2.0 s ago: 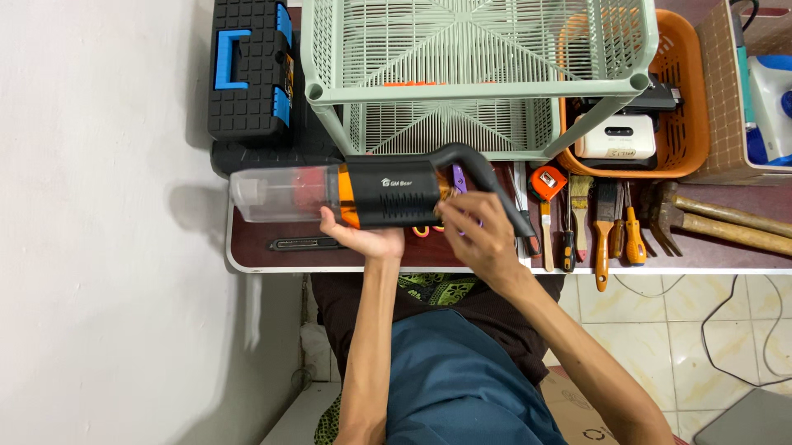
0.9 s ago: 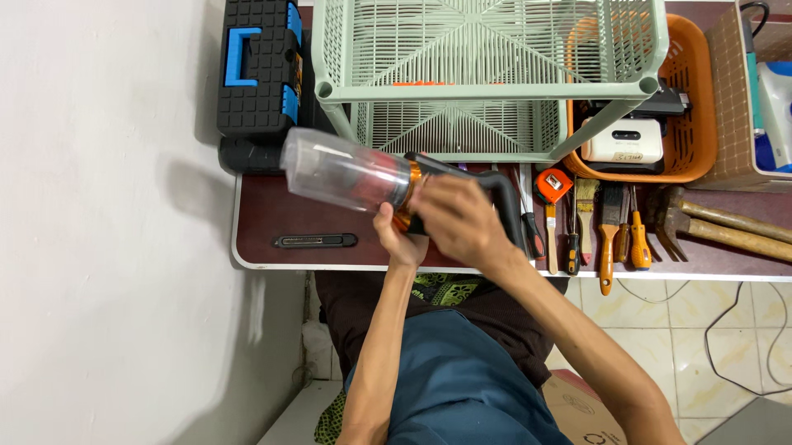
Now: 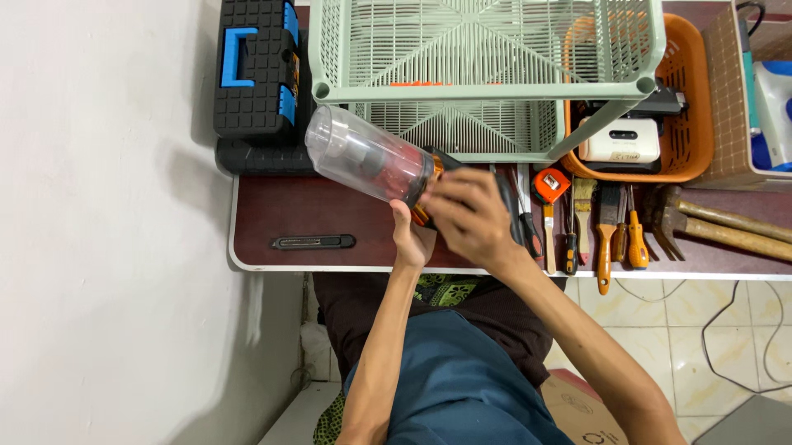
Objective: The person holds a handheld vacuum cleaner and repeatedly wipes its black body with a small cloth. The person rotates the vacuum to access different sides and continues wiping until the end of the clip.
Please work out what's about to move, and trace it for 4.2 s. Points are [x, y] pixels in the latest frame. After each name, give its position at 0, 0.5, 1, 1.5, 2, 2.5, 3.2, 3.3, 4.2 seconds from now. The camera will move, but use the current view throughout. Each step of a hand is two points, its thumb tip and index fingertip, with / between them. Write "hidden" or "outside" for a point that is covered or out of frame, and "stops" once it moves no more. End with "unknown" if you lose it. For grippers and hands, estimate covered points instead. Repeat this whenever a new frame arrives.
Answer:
black and orange handheld vacuum: [418, 183] [427, 186] [430, 174] [451, 173] [464, 183] [464, 197] [453, 197] [463, 201] [449, 208]
small patterned cloth: [432, 183] [451, 171] [454, 186] [484, 173] [490, 148] [504, 129] [473, 189] [496, 154] [476, 152]
left hand: [391, 205]/[426, 182] [398, 204]/[427, 178] [394, 189]/[434, 165] [424, 175]/[456, 151] [435, 168]/[472, 147] [444, 179]/[463, 152] [445, 178]/[467, 164] [448, 181]/[468, 167] [421, 188]/[460, 179]
right hand: [431, 206]/[425, 198] [449, 194]/[445, 180] [451, 214]/[443, 200] [469, 195]/[467, 184] [488, 170]/[485, 161] [496, 160]/[484, 147] [468, 211]/[453, 203] [491, 184]/[479, 174] [474, 176]/[466, 165]

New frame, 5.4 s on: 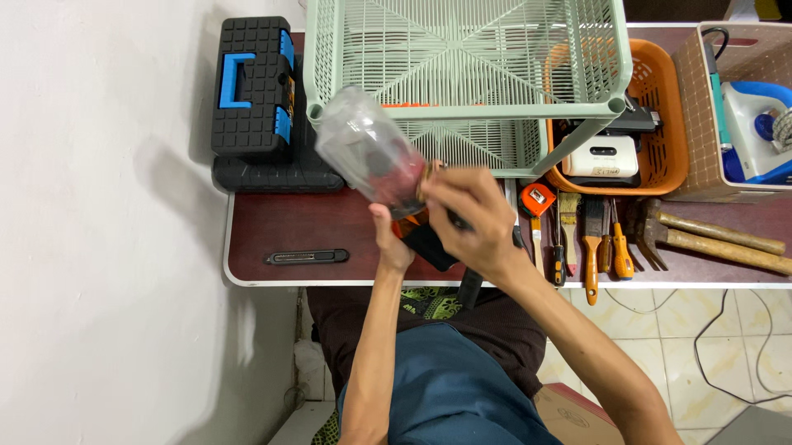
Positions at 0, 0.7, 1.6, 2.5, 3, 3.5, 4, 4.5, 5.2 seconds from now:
black and orange handheld vacuum: [408, 195] [382, 201] [342, 202] [319, 206] [323, 206] [422, 199] [513, 190] [573, 163] [542, 154]
small patterned cloth: [431, 173] [453, 205] [476, 184] [468, 224] [467, 238] hidden hidden hidden hidden
left hand: [371, 205]/[408, 175] [318, 217]/[358, 156] [277, 229]/[319, 165] [258, 240]/[292, 171] [259, 238]/[290, 170] [385, 213]/[397, 173] [473, 217]/[459, 166] [443, 191]/[453, 207] [422, 192]/[423, 198]
right hand: [433, 197]/[430, 185] [455, 220]/[446, 205] [481, 197]/[478, 182] [462, 236]/[460, 224] [464, 254]/[460, 239] [424, 241]/[451, 174] [500, 221]/[522, 181] [574, 201]/[561, 177] [509, 203]/[508, 185]

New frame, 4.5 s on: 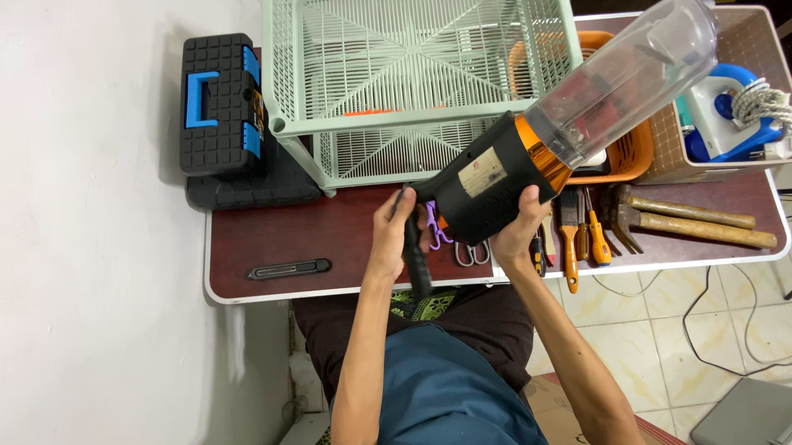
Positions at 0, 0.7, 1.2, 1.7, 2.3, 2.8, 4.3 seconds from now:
black and orange handheld vacuum: [530, 153] [499, 147] [495, 158] [497, 154] [494, 148] [504, 155] [499, 138]
small patterned cloth: hidden hidden hidden hidden [452, 199] [434, 206] [399, 189]
left hand: [408, 192]/[422, 207] [387, 195]/[391, 200] [386, 202]/[383, 204] [388, 205]/[385, 205] [385, 206]/[385, 204] [396, 208]/[390, 206] [364, 203]/[386, 216]
right hand: [535, 190]/[522, 168] [472, 197]/[467, 181] [462, 203]/[452, 192] [451, 208]/[445, 203] [444, 209]/[441, 203] [431, 231]/[425, 225] [400, 214]/[391, 202]

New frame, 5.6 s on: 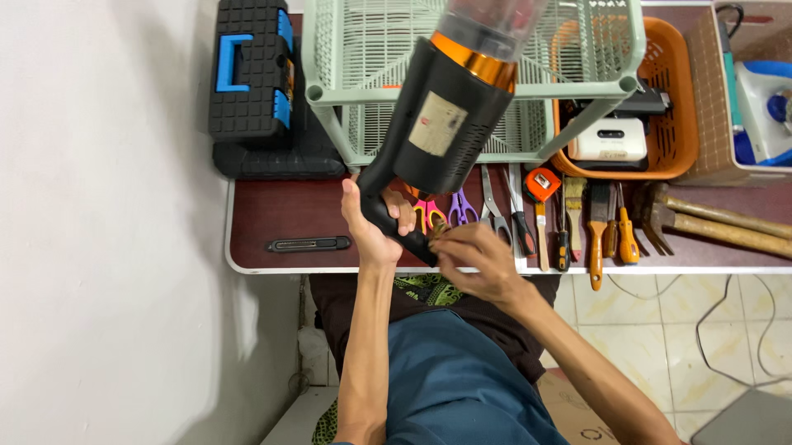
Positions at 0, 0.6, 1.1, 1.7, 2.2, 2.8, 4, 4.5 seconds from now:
black and orange handheld vacuum: [468, 77] [511, 113] [533, 146] [472, 178] [414, 155] [438, 162] [438, 168] [442, 180]
small patterned cloth: [439, 230] [530, 164] [561, 179] [516, 184] [469, 217] [466, 198] [441, 231] [442, 219]
left hand: [341, 186]/[385, 169] [369, 188]/[416, 194] [467, 208]/[460, 176] [444, 200]/[455, 171] [371, 180]/[415, 162] [386, 181]/[438, 169] [405, 177]/[421, 140] [396, 184]/[419, 146]
right hand: [441, 254]/[435, 244] [517, 185]/[528, 176] [551, 179]/[562, 170] [506, 190]/[515, 173] [467, 229]/[469, 212] [464, 212]/[465, 197] [436, 242]/[429, 233] [438, 230]/[431, 221]

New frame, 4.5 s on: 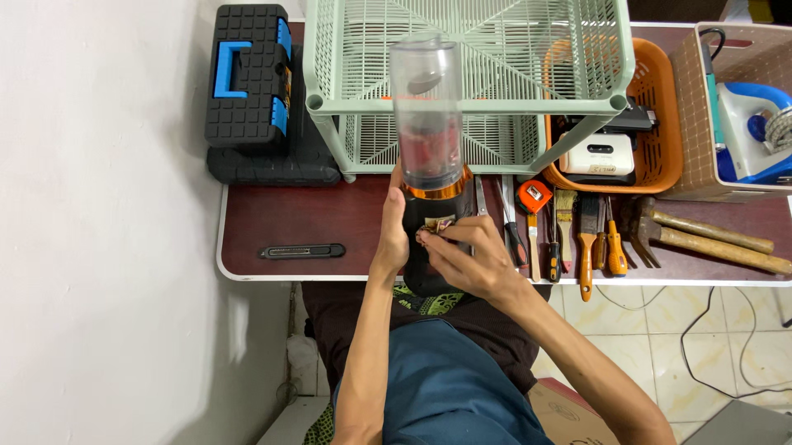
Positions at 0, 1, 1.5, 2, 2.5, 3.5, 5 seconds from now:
black and orange handheld vacuum: [437, 188] [448, 206] [450, 206] [447, 203] [461, 184] [459, 215] [423, 212]
small patterned cloth: [437, 226] [466, 190] [472, 174] [466, 160] [450, 190] [486, 135] [446, 182]
left hand: [392, 191]/[414, 154] [431, 201]/[431, 160] [417, 191]/[436, 156] [417, 186]/[439, 155] [424, 186]/[446, 155] [442, 207]/[444, 167] [390, 202]/[426, 175]
right hand: [432, 237]/[425, 228] [465, 202]/[468, 190] [464, 192]/[467, 180] [464, 199]/[454, 183] [455, 219]/[440, 205] [488, 167]/[488, 148] [457, 187]/[456, 173]

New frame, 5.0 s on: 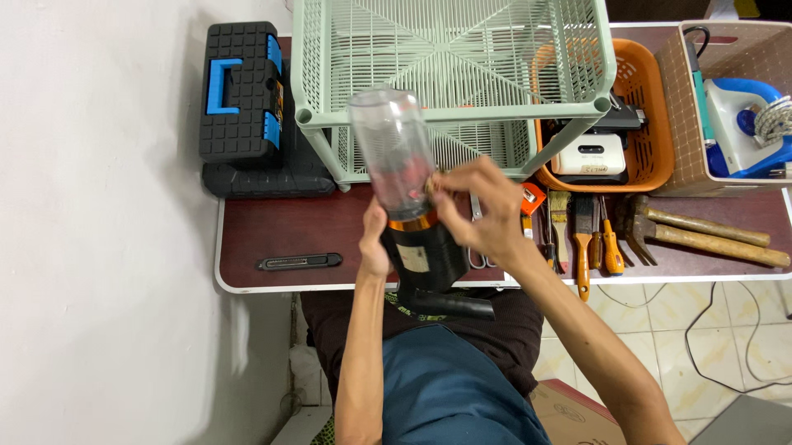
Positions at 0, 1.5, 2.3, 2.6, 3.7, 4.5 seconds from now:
black and orange handheld vacuum: [413, 216] [426, 212] [413, 213] [429, 225] [388, 204] [399, 206]
small patterned cloth: [433, 185] [437, 177] [429, 199] [447, 131] [436, 212] [443, 210]
left hand: [380, 207]/[415, 179] [403, 203]/[420, 171] [380, 202]/[411, 179] [384, 206]/[422, 193] [350, 216]/[384, 191] [367, 224]/[389, 190]
right hand: [444, 190]/[442, 176] [439, 193]/[442, 180] [432, 199]/[434, 188] [451, 145]/[454, 131] [441, 216]/[440, 202] [449, 216]/[447, 202]

